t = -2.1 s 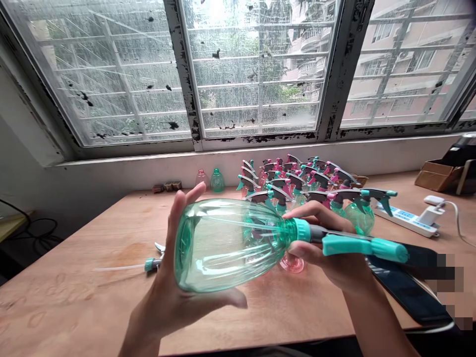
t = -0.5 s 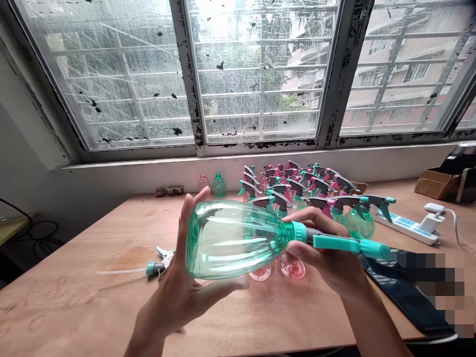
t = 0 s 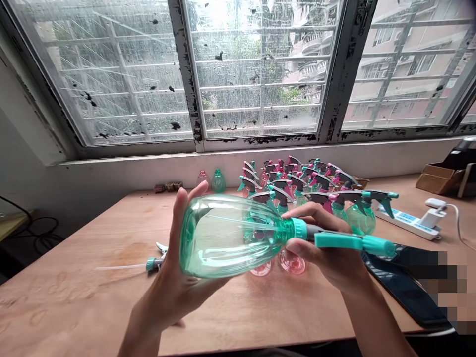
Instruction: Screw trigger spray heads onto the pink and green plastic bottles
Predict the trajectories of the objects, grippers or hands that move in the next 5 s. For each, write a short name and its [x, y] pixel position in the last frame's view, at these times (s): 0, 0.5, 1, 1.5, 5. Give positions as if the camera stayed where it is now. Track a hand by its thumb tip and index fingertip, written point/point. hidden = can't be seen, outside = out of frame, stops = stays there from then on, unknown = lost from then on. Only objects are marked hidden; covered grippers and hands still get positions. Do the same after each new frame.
teal and grey trigger spray head: [337, 239] [341, 235] [346, 238] stops
left hand: [236, 268]/[182, 193] [245, 302]/[184, 194] [234, 272]/[184, 196] [232, 269]/[182, 199] [236, 278]/[182, 195]
right hand: [281, 251]/[286, 223] [284, 243]/[288, 220] [290, 244]/[289, 222] [285, 243]/[289, 222] [287, 247]/[289, 221]

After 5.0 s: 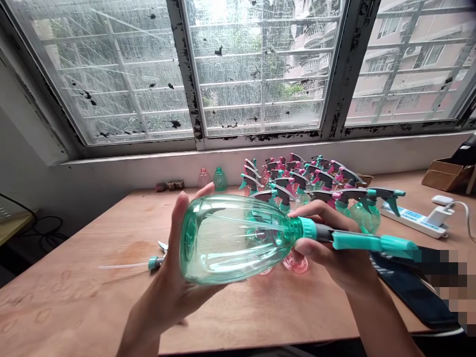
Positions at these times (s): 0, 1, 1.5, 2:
left hand: [238, 279]/[181, 196] [234, 268]/[182, 196] unknown
right hand: [290, 247]/[292, 220] [295, 237]/[297, 217] [297, 238]/[298, 218] [295, 243]/[296, 219]

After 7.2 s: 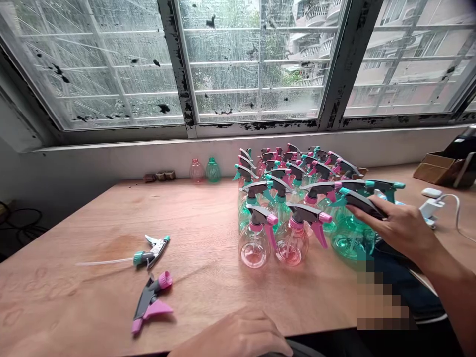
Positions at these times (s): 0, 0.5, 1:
right hand: [352, 215]/[366, 216] [347, 208]/[361, 213] [345, 206]/[358, 216]

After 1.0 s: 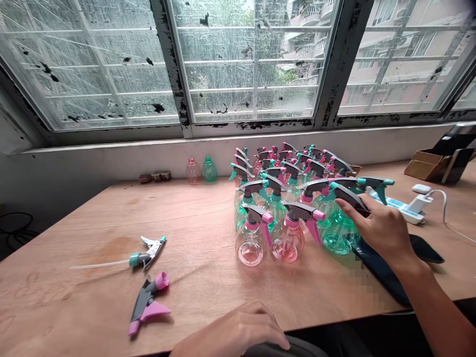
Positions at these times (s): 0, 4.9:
green plastic bottle: [340, 232] [316, 235]
teal and grey trigger spray head: [349, 198] [321, 197]

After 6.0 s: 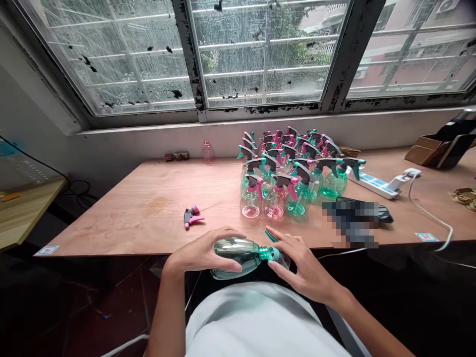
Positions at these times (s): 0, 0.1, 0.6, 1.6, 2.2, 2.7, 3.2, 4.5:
green plastic bottle: [236, 258] [237, 254] [232, 237] [231, 231] [238, 224] stops
teal and grey trigger spray head: [279, 256] [278, 254] [271, 248] [269, 235] [274, 225] stops
left hand: [244, 272]/[251, 242] [244, 266]/[249, 236] [230, 224]/[231, 216] unknown
right hand: [271, 264]/[267, 254] [272, 259]/[266, 245] [257, 250]/[260, 237] [254, 244]/[255, 234] [259, 228]/[264, 227] [261, 227]/[265, 227] [257, 222]/[262, 225] [260, 229]/[262, 225]

